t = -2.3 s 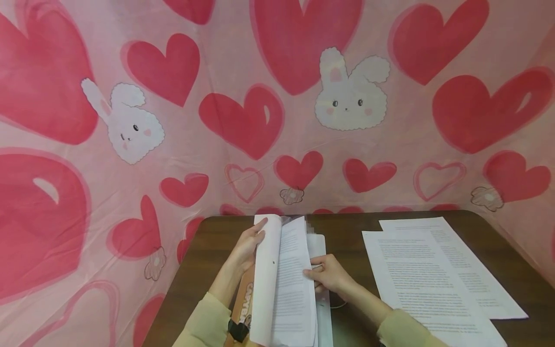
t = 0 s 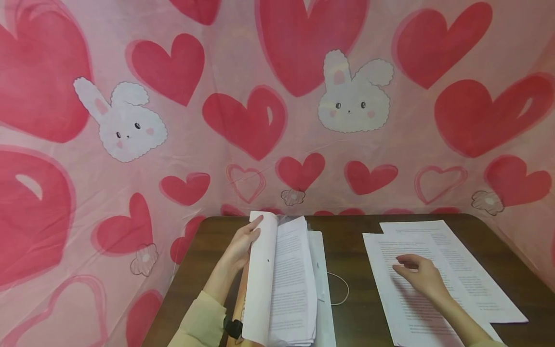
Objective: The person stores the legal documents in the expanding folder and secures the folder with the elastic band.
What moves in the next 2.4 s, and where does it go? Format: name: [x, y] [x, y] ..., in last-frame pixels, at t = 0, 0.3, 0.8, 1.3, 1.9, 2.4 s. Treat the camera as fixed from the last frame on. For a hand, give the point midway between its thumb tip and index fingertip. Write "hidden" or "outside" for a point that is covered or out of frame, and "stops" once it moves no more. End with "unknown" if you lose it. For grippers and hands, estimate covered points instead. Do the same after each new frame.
right hand: [399, 265] [412, 262] [435, 265] [450, 275] [452, 287] unknown

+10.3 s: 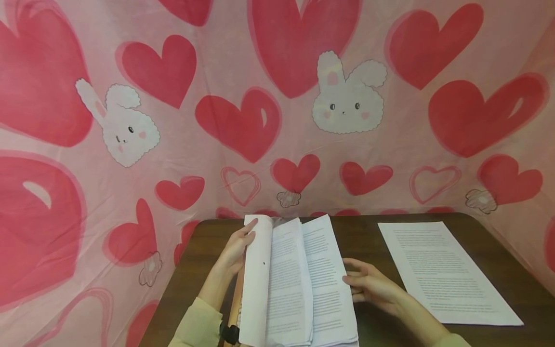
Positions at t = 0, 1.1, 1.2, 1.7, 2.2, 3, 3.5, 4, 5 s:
right hand: [340, 272] [323, 276] [322, 276] [318, 278] [316, 280] [305, 281] [304, 284] [322, 280] [383, 261]

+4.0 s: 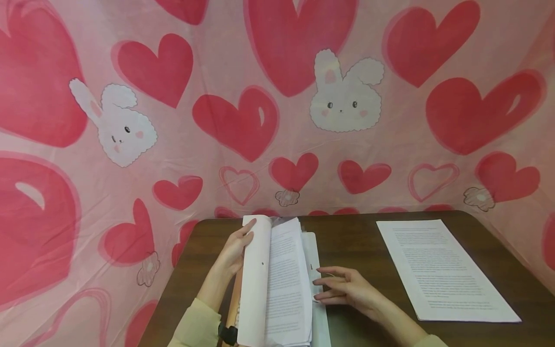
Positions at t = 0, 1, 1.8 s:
right hand: [321, 279] [381, 260] [437, 251]

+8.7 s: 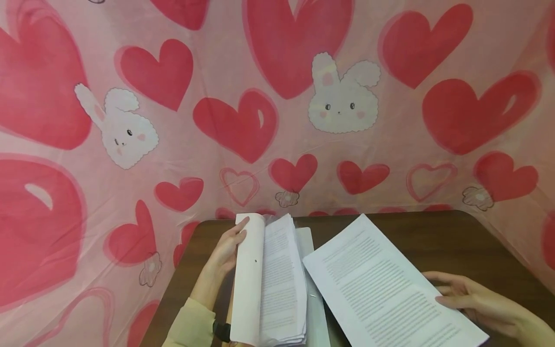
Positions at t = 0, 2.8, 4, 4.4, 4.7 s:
printed white document: [386, 292] [336, 285] [324, 279] [320, 278] [318, 278]
right hand: [434, 291] [367, 301] [350, 291] [338, 290] [332, 290]

